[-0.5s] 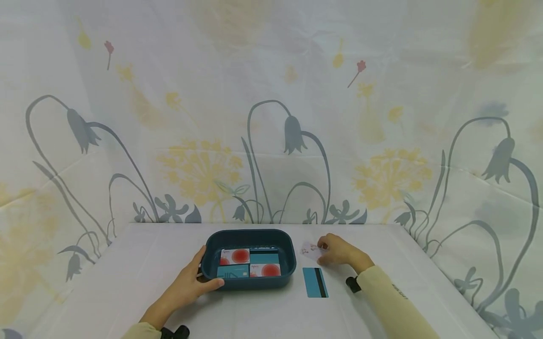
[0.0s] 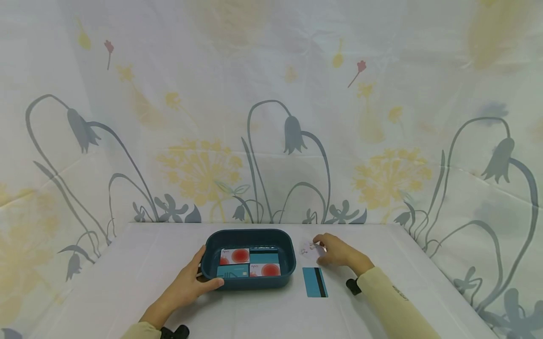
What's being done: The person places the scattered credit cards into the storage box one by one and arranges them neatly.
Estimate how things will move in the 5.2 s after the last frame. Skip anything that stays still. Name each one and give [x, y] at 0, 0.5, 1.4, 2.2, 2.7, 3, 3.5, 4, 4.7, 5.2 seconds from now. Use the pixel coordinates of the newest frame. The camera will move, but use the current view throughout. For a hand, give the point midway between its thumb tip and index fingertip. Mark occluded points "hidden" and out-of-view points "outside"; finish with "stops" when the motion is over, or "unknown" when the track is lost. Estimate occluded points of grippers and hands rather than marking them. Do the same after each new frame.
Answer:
pale pink patterned card: [311, 250] [313, 251] [313, 252] [313, 241] [303, 230] [294, 227] [270, 228] [255, 231] [243, 235] [238, 244]
right hand: [317, 252] [316, 253] [315, 254] [314, 243] [305, 233] [297, 229] [273, 230] [258, 232] [246, 237] [242, 245]

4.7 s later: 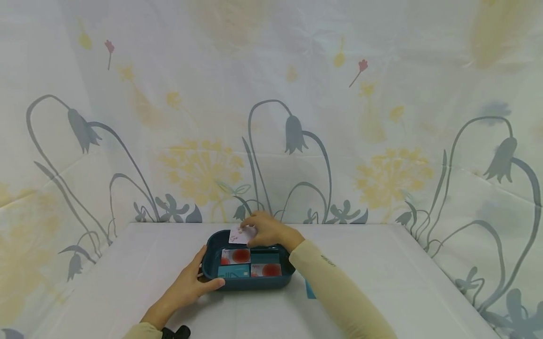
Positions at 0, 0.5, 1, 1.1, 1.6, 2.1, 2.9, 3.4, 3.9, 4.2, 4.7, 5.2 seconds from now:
pale pink patterned card: [243, 234] [239, 244] [238, 246] [237, 248] [236, 254] stops
right hand: [247, 237] [243, 245] [242, 248] [242, 249] [242, 256] [241, 256] [240, 257] [240, 256] [240, 244] [245, 238] [259, 236] [279, 239]

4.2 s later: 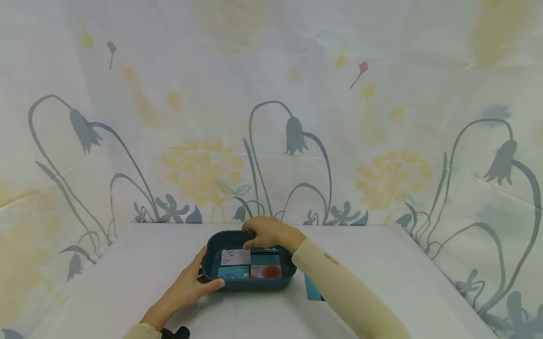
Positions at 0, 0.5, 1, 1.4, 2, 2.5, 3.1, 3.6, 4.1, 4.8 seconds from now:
teal card with black stripe: [312, 289] [312, 289] [312, 289] [312, 289] [312, 289] [312, 289] [315, 284] [315, 283] [320, 276] [320, 274]
right hand: [245, 239] [259, 237] [279, 240] [293, 248] [306, 259] [307, 272] [309, 278] [308, 282] [317, 276] [323, 276]

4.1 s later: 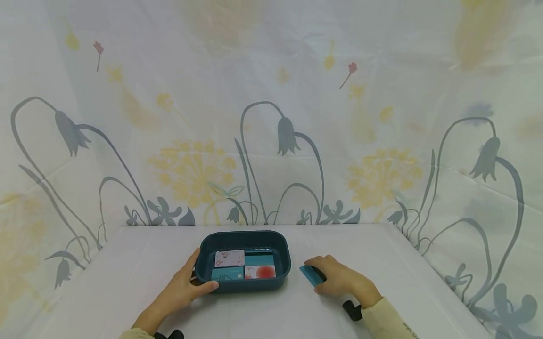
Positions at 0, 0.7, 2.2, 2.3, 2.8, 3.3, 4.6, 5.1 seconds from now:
right hand: [311, 274] [317, 275] [319, 276] [318, 275] [318, 277] [316, 277] [318, 273] [320, 266]

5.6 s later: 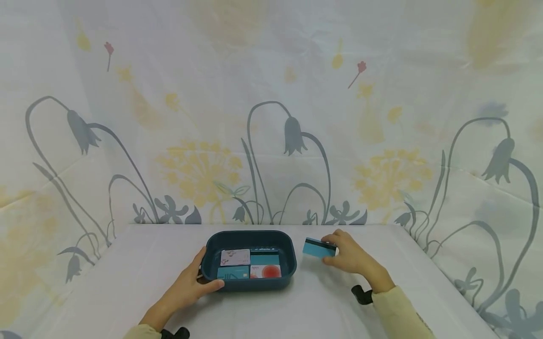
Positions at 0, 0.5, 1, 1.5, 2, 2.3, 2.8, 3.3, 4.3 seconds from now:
teal card with black stripe: [319, 249] [299, 242] [282, 246] [273, 249] [266, 253] stops
right hand: [324, 249] [304, 243] [286, 245] [277, 248] [271, 252] stops

